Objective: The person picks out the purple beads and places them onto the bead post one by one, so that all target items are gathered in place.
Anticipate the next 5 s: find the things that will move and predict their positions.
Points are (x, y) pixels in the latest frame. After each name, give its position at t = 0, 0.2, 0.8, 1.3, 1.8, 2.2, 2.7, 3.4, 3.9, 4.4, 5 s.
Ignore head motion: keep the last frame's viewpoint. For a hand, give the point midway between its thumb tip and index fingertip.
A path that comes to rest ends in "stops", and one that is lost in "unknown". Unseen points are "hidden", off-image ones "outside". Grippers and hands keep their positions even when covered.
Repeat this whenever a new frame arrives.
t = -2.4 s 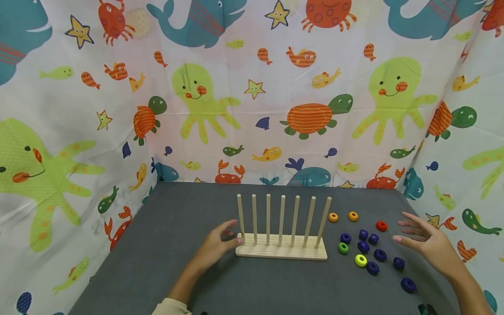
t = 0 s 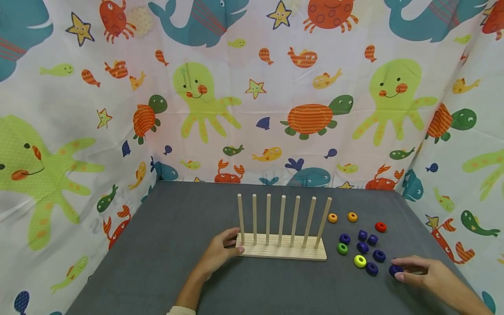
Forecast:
purple bead: (396, 271) (388, 261) (361, 242) (345, 231) (327, 226) (315, 221) (301, 214) (274, 208) (260, 201) (250, 198) (243, 196)
right hand: (391, 265) (383, 256) (357, 238) (342, 228) (326, 224) (316, 220) (302, 213) (276, 209) (263, 201) (252, 198) (245, 196)

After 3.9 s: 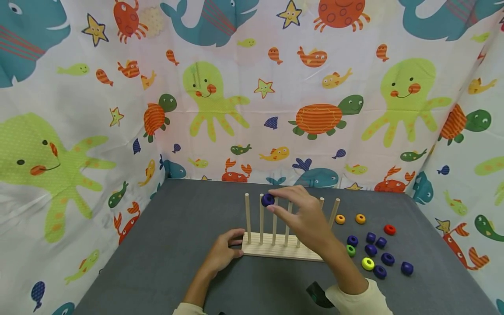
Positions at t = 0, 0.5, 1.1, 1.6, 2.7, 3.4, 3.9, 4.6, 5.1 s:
purple bead: (268, 200) (257, 197) (250, 196) (247, 193) (249, 240) stops
right hand: (271, 201) (260, 198) (253, 195) (250, 193) (273, 196) (311, 207) (331, 217) (367, 230) (391, 239)

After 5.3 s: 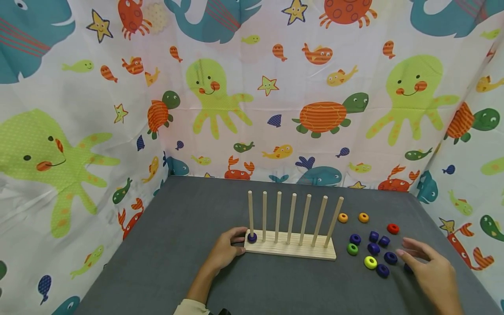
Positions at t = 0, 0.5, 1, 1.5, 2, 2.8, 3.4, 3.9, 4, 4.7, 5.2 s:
purple bead: (408, 268) (408, 268) (410, 267) (408, 265) (402, 253) (382, 232) (373, 218) (361, 212) (358, 210) (335, 208) (312, 208)
right hand: (400, 242) (406, 253) (407, 263) (406, 262) (399, 250) (380, 228) (372, 215) (361, 210) (357, 209) (334, 208) (313, 207)

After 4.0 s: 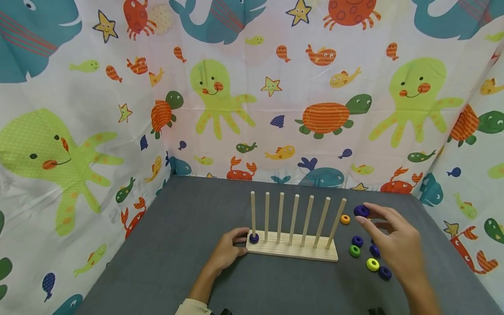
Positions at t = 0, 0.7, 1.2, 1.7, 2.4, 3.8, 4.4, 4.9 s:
purple bead: (361, 212) (338, 209) (315, 209) (294, 205) (271, 197) (254, 192) (253, 234) (253, 234)
right hand: (360, 211) (337, 209) (315, 208) (295, 206) (272, 198) (255, 192) (263, 191) (290, 198)

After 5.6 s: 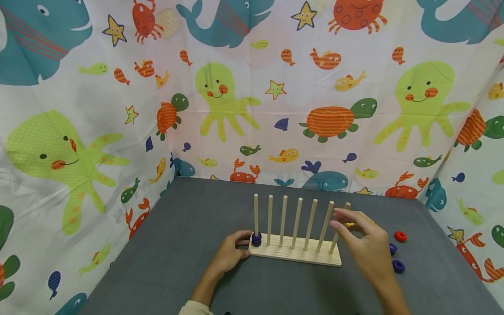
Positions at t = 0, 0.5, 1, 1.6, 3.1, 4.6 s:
purple bead: (389, 279) (389, 279) (389, 279) (389, 279) (391, 277) (390, 265)
right hand: (333, 216) (353, 228) (369, 235) (381, 243) (386, 269) (383, 260)

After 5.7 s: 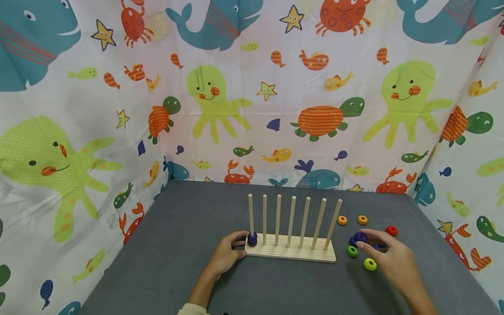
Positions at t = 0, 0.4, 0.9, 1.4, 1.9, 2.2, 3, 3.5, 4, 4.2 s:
purple bead: (361, 238) (349, 232) (339, 228) (330, 223) (318, 220) (310, 214) (294, 208) (287, 205) (276, 202) (273, 199)
right hand: (358, 234) (347, 229) (337, 225) (329, 222) (318, 218) (312, 214) (296, 208) (289, 205) (279, 202) (276, 200)

